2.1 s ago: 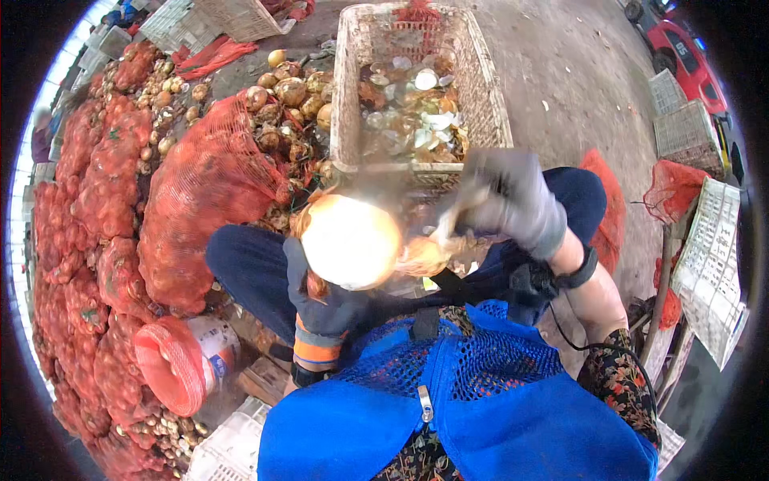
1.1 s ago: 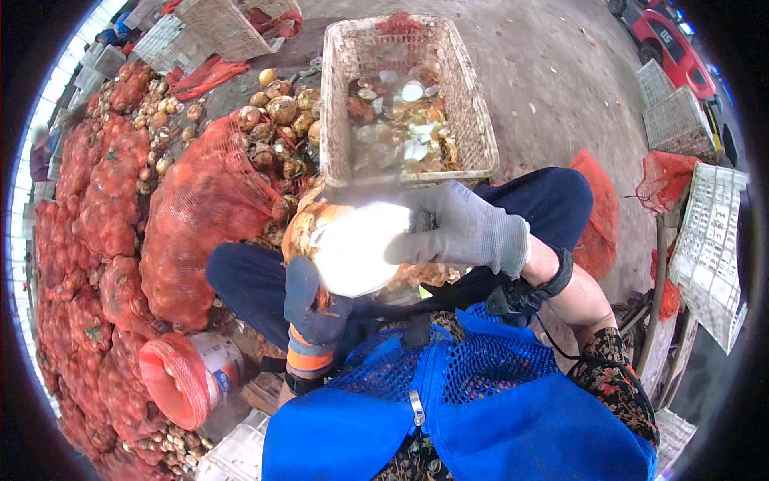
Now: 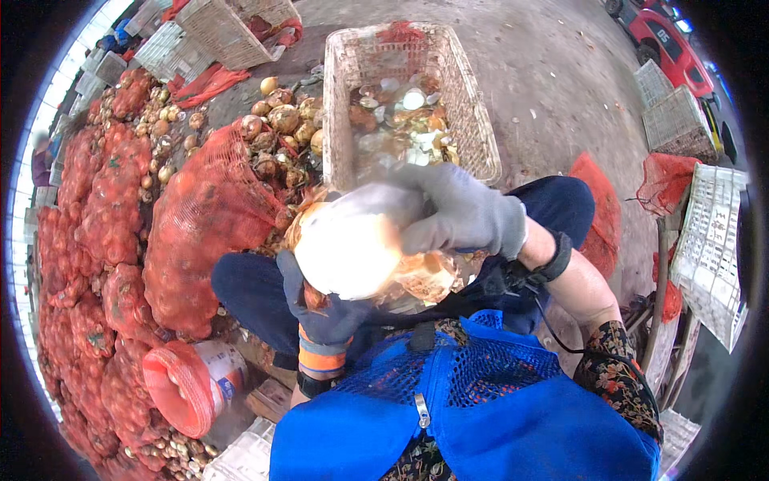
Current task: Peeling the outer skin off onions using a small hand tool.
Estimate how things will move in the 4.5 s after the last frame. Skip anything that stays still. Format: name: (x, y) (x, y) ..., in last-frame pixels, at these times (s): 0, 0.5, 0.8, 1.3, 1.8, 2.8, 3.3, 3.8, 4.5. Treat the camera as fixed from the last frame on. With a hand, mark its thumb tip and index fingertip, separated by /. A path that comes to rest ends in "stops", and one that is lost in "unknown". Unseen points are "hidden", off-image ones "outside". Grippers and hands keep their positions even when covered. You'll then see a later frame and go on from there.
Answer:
large white onion: (346, 249) (358, 259) (359, 257) (356, 245) (315, 237) (368, 238) (355, 251) (323, 231) (340, 236)
curved knife with wooden handle: (387, 197) (393, 214) (377, 212) (367, 222) (424, 144) (394, 200) (373, 204) (424, 102) (371, 175)
left hand: (346, 288)/(320, 228) (384, 283)/(344, 232) (370, 279)/(343, 245) (308, 260)/(334, 224) (330, 263)/(292, 226) (370, 256)/(338, 208) (320, 254)/(323, 215) (259, 235)/(303, 195) (326, 244)/(296, 184)
right hand: (390, 244)/(396, 199) (394, 266)/(389, 232) (397, 276)/(409, 221) (381, 270)/(403, 228) (439, 164)/(454, 140) (415, 251)/(404, 227) (388, 249)/(369, 211) (424, 142)/(441, 111) (405, 229)/(387, 220)

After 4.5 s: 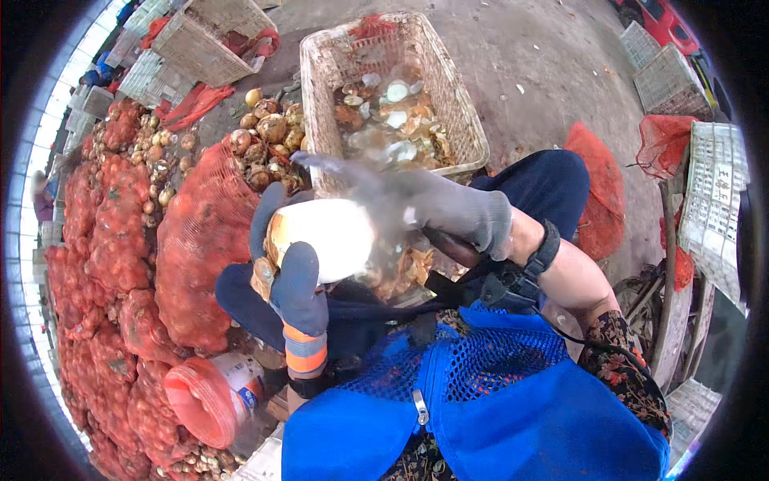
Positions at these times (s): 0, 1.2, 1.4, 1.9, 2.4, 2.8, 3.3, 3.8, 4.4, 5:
large white onion: (322, 239) (307, 226) (322, 214) (346, 252) (336, 255) (298, 265) (286, 229) (309, 226) (324, 225) (335, 259)
curved knife with wooden handle: (348, 174) (354, 187) (396, 215) (364, 208) (355, 200) (375, 216) (404, 101) (348, 173) (355, 181) (345, 203)
left hand: (306, 248)/(277, 194) (309, 228)/(271, 198) (325, 228)/(270, 181) (368, 258)/(300, 206) (349, 263)/(290, 222) (309, 278)/(281, 241) (259, 240)/(270, 208) (303, 237)/(257, 210) (286, 239)/(286, 194) (369, 282)/(298, 219)
right hand: (387, 224)/(372, 217) (358, 225)/(350, 221) (368, 229)/(366, 228) (385, 256)/(370, 247) (371, 247)/(361, 228) (396, 244)/(380, 236) (417, 138)/(425, 107) (362, 224)/(357, 199) (358, 219)/(355, 220) (374, 256)/(360, 228)

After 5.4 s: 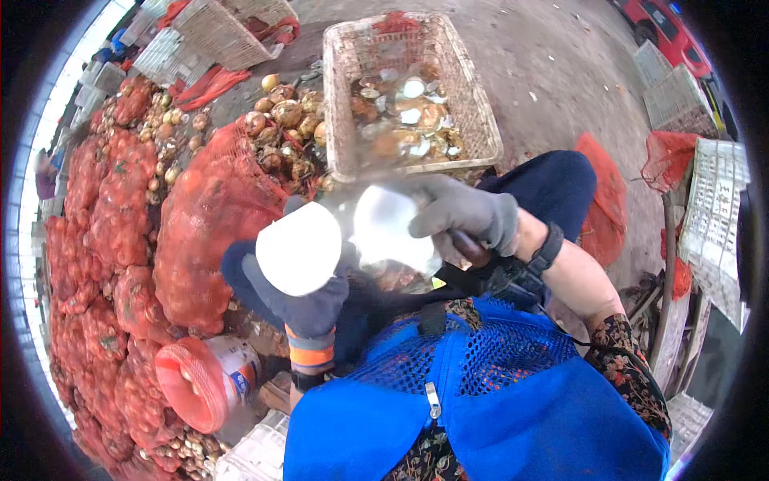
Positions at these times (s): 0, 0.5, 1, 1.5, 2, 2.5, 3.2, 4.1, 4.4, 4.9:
large white onion: (299, 249) (227, 241) (173, 393) hidden hidden hidden hidden hidden hidden hidden
curved knife with wooden handle: (433, 216) (475, 190) (401, 230) (432, 120) (459, 86) (481, 98) (452, 114) (433, 134) (406, 136) (308, 156)
golden-brown onion: hidden (343, 158) (343, 158) (343, 158) (343, 158) (337, 154) (330, 150) (316, 146) (231, 189) (254, 225)
left hand: (299, 267)/(300, 207) (207, 266)/(228, 220) (178, 402)/(174, 382) (291, 337)/(269, 321) (275, 137)/(273, 117) (351, 130)/(329, 129) (316, 132)/(316, 138) (310, 131)/(311, 129) (231, 169)/(236, 158) (197, 233)/(237, 197)
right hand: (423, 230)/(380, 188) (469, 161)/(450, 166) (424, 238)/(406, 235) (449, 141)/(439, 139) (468, 101)/(465, 102) (482, 106)/(492, 116) (455, 135)/(458, 134) (443, 155)/(441, 140) (418, 159)/(423, 149) (318, 202)/(325, 177)

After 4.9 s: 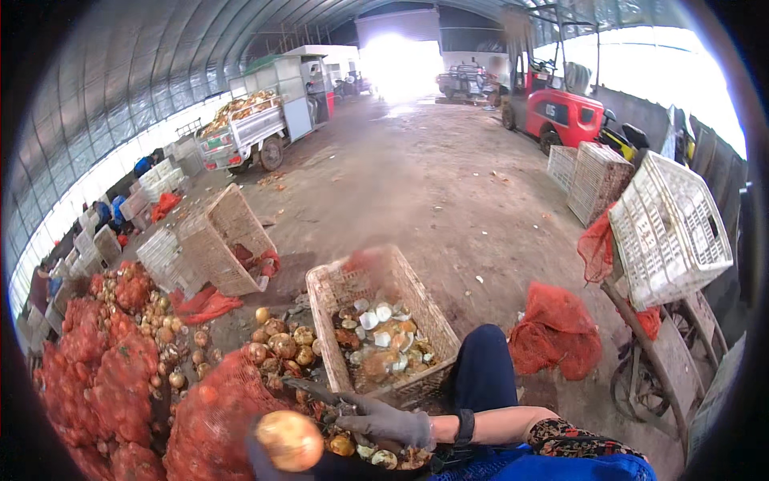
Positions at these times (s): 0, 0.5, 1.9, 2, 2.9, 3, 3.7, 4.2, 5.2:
curved knife with wooden handle: (322, 393) (375, 385) (380, 413) (379, 413) (383, 424) (382, 423) (376, 416) (366, 392) (398, 405)
golden-brown onion: (290, 440) (376, 429) (323, 413) (324, 415) (333, 407) (329, 404) (336, 404) (359, 428) (375, 421)
left hand: (250, 442)/(275, 421) (332, 421)/(362, 401) (317, 426)/(300, 405) (315, 426)/(301, 404) (330, 408)/(323, 388) (345, 408)/(317, 386) (329, 411)/(341, 385) (337, 435)/(354, 410) (340, 416)/(332, 408)
right hand: (337, 422)/(335, 405) (392, 413)/(387, 391) (393, 430)/(388, 428) (390, 428)/(379, 425) (394, 436)/(393, 449) (393, 435)/(396, 452) (384, 433)/(378, 416) (380, 430)/(381, 399) (381, 397)/(367, 402)

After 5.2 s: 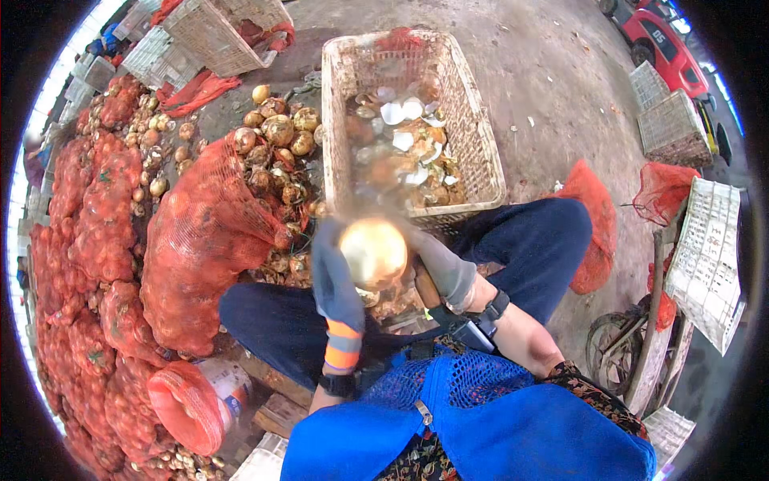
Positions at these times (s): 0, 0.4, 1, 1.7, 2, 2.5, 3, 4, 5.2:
curved knife with wooden handle: (411, 247) (389, 212) (383, 229) (381, 236) (384, 238) (391, 232) (374, 225) (396, 201) (406, 192)
golden-brown onion: (373, 253) (352, 245) (344, 240) (346, 240) (346, 241) (347, 236) (333, 249) (354, 286) (375, 231)
left hand: (330, 246)/(321, 226) (310, 240)/(350, 223) (328, 234)/(336, 226) (327, 231)/(325, 231) (329, 234)/(323, 233) (335, 228)/(334, 223) (311, 250)/(319, 228) (307, 283)/(341, 240) (304, 223)/(324, 186)
right hand: (393, 229)/(370, 229) (383, 243)/(379, 231) (389, 254)/(386, 222) (392, 260)/(390, 245) (395, 259)/(392, 245) (390, 247)/(384, 236) (369, 253)/(377, 224) (392, 228)/(381, 229) (418, 256)/(395, 222)

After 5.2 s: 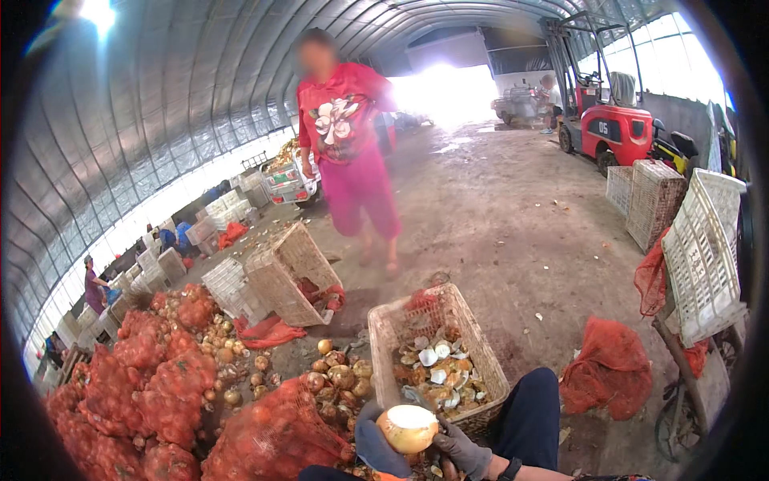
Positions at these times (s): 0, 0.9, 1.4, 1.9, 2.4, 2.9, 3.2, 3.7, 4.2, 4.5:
curved knife with wooden handle: (423, 404) (435, 403) (419, 400) (399, 417) (381, 436) (396, 431) (392, 440) (426, 416) (390, 428) (394, 435)
golden-brown onion: (407, 428) (403, 449) (326, 415) (337, 429) (365, 426) (326, 433) (352, 460) (401, 444) (399, 456) (406, 461)
left hand: (364, 423)/(375, 407) (398, 462)/(383, 429) (296, 433)/(320, 404) (356, 443)/(295, 412) (348, 442)/(348, 421) (315, 446)/(322, 419) (370, 448)/(376, 430) (388, 441)/(405, 422) (418, 460)/(407, 439) (422, 458)/(409, 446)
right hand: (433, 436)/(422, 423) (434, 421)/(425, 424) (436, 418)/(432, 425) (437, 438)/(425, 419) (397, 459)/(394, 428) (419, 452)/(417, 433) (422, 441)/(407, 429) (428, 428)/(423, 411) (412, 447)/(419, 417) (410, 455)/(413, 430)

